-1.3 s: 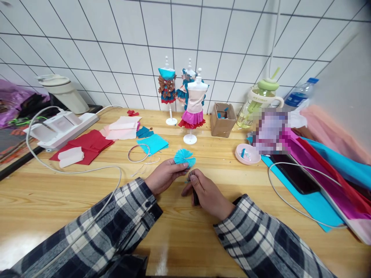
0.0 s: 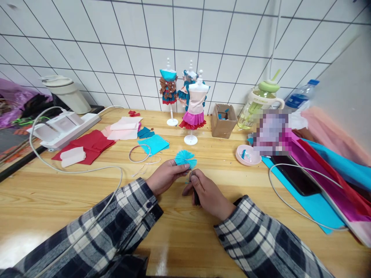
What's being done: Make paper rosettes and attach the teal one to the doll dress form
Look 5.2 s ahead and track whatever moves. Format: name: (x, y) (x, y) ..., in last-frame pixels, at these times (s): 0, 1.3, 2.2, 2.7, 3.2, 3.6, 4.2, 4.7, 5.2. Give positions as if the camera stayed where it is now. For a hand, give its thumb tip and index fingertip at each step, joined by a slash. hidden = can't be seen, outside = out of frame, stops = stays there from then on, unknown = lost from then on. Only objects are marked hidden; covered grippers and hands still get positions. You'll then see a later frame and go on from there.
teal paper rosette: (185, 159) (188, 162) (186, 159) (186, 159) (186, 159) (186, 159) (186, 158) (191, 166) (189, 164)
small black thread snips: (195, 189) (200, 176) (201, 175) (198, 180) (198, 182) (197, 182) (196, 180) (209, 170) (206, 168)
left hand: (192, 165)/(193, 162) (194, 169)/(196, 169) (192, 165)/(193, 164) (191, 165)/(192, 164) (192, 166)/(192, 165) (192, 166)/(193, 164) (191, 166)/(191, 166) (196, 175)/(200, 172) (194, 167)/(196, 168)
right hand: (190, 175)/(190, 183) (199, 169)/(203, 185) (201, 166)/(204, 183) (197, 171)/(195, 184) (197, 172)/(196, 184) (196, 172)/(196, 184) (195, 174)/(198, 185) (197, 172)/(198, 174) (205, 163)/(201, 171)

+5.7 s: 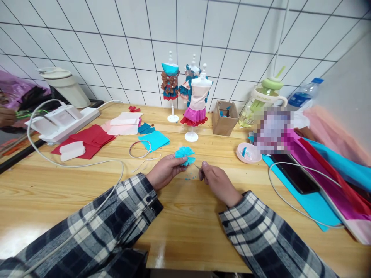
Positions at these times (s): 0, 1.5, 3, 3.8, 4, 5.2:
small black thread snips: (201, 171) (199, 174) (208, 167) (211, 166) (209, 167) (201, 179)
left hand: (189, 159)/(189, 158) (193, 164)/(194, 165) (192, 161)/(194, 160) (195, 167)/(198, 164) (194, 163)/(195, 162) (191, 159)/(192, 159)
right hand: (202, 162)/(200, 181) (199, 166)/(202, 182) (196, 171)/(195, 171) (196, 170)/(197, 170) (197, 171)/(197, 172) (199, 167)/(196, 177)

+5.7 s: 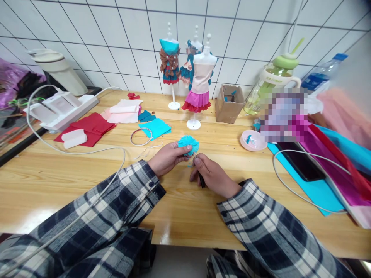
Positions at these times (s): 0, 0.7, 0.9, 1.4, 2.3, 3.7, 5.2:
teal paper rosette: (188, 145) (188, 145) (186, 143) (188, 146) (189, 148) (193, 153) (186, 140)
small black thread snips: (199, 171) (200, 171) (200, 160) (201, 159) (201, 161) (212, 153) (199, 169)
left hand: (193, 147)/(194, 149) (193, 147)/(194, 150) (191, 145)/(191, 146) (193, 149)/(193, 151) (194, 150)/(194, 152) (200, 162)/(201, 160) (190, 147)/(192, 146)
right hand: (194, 159)/(195, 168) (193, 161)/(193, 167) (200, 155)/(199, 166) (202, 152)/(203, 167) (199, 153)/(206, 168) (201, 154)/(202, 159) (197, 156)/(194, 165)

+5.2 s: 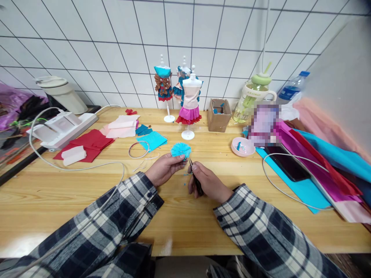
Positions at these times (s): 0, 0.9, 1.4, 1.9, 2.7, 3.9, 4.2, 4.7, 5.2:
small black thread snips: (195, 177) (193, 179) (194, 171) (193, 171) (195, 174) (195, 171) (191, 170) (192, 171) (195, 171)
left hand: (185, 157)/(187, 156) (187, 159)/(188, 159) (185, 161)/(188, 161) (186, 162)/(189, 162) (188, 160)/(189, 158) (185, 159)/(186, 158) (184, 162)/(187, 161) (186, 163)/(190, 163) (186, 160)/(188, 158)

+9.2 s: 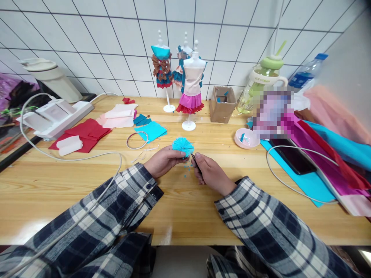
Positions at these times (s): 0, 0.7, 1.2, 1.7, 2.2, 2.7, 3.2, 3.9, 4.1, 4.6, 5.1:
teal paper rosette: (183, 146) (181, 147) (183, 148) (182, 147) (182, 148) (185, 149) (183, 147) (184, 151) (184, 151) (184, 152) (187, 157)
small black thread snips: (197, 165) (196, 164) (192, 163) (192, 164) (200, 157) (204, 154) (209, 150) (205, 153) (204, 154) (205, 154) (207, 152)
left hand: (187, 154)/(189, 153) (181, 153)/(186, 154) (183, 155)/(187, 155) (183, 154)/(187, 154) (184, 156)/(188, 154) (188, 158)/(191, 156) (186, 155)/(187, 153) (192, 158)/(193, 156) (193, 157)/(192, 157) (193, 159)/(195, 158) (194, 162)/(195, 163)
right hand: (194, 152)/(194, 165) (195, 153)/(192, 168) (192, 155)/(193, 169) (192, 156)/(195, 169) (190, 159)/(190, 165) (191, 160)/(193, 162) (199, 152)/(199, 158) (193, 159)/(194, 160) (192, 159)/(194, 161) (192, 158)/(192, 157) (195, 154)/(196, 159)

